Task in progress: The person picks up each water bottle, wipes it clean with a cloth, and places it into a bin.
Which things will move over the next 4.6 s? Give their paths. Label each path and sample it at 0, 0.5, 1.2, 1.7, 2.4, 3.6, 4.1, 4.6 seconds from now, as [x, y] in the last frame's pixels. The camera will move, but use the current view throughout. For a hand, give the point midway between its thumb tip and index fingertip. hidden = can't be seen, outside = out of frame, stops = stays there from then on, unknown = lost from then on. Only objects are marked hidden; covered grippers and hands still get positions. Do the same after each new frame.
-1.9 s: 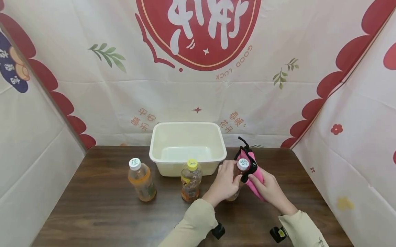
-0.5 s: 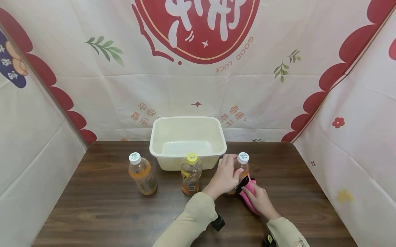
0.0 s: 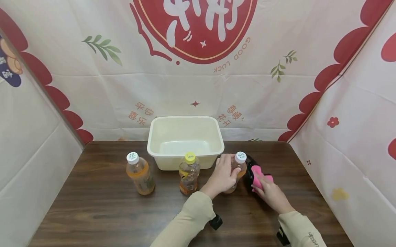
white-capped bottle of orange drink: [236, 173] [236, 172] [236, 173] [236, 173] [236, 175] [235, 174] [240, 159] [237, 118]
pink cloth with black trim: [258, 176] [262, 187] [263, 183] [257, 184] stops
left hand: [244, 162] [244, 162] [244, 161] [245, 162] [246, 164] [246, 162] [252, 144] [250, 104]
right hand: [260, 180] [252, 184] [253, 179] [258, 171] [240, 151] [228, 151] unknown

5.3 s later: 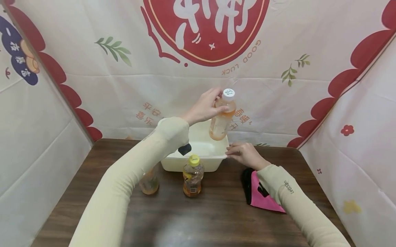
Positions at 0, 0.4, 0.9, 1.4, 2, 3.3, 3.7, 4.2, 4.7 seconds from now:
white-capped bottle of orange drink: [223, 115] [215, 128] [214, 135] [213, 138] stops
left hand: [235, 102] [227, 115] [225, 123] [223, 127] [222, 127] [198, 139] [194, 160] [201, 162] [200, 163]

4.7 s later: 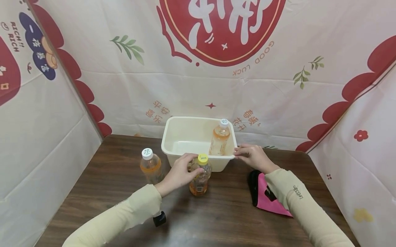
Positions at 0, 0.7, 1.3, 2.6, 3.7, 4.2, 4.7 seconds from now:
pink cloth with black trim: [268, 195] [268, 195] [268, 195] [272, 189] [270, 181] [263, 174] [245, 170]
right hand: [240, 156] [247, 157] [270, 191] [265, 194] [270, 184] [266, 179] [247, 175]

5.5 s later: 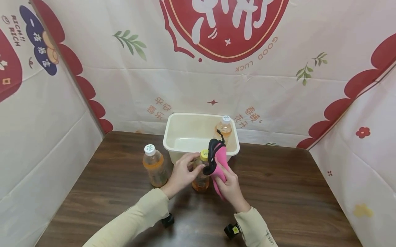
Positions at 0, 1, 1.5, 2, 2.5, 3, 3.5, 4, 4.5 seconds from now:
pink cloth with black trim: [218, 163] [217, 187] [217, 191] [220, 168] [218, 167] [218, 183] [217, 189] [219, 182] [219, 165]
right hand: [220, 168] [218, 186] [217, 189] [221, 172] [220, 169] [220, 182] [217, 190] [221, 184] [220, 167]

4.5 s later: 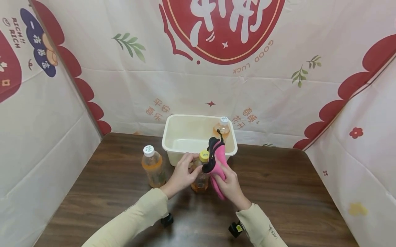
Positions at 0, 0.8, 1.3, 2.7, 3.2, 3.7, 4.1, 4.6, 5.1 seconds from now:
pink cloth with black trim: [217, 165] [215, 190] [214, 190] [217, 165] [216, 169] [216, 184] [214, 192] [218, 179] [216, 166]
right hand: [218, 168] [214, 188] [215, 188] [219, 169] [217, 171] [216, 186] [213, 191] [220, 183] [218, 169]

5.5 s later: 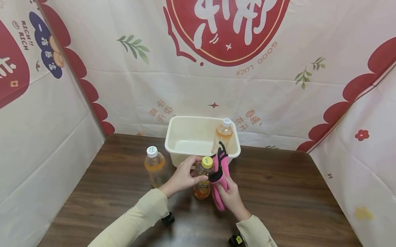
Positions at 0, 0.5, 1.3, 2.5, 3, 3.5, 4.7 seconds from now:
pink cloth with black trim: [220, 177] [217, 194] [222, 175] [217, 195] [218, 195] [224, 194] [218, 170]
right hand: [221, 179] [218, 193] [223, 180] [218, 194] [219, 193] [226, 196] [219, 173]

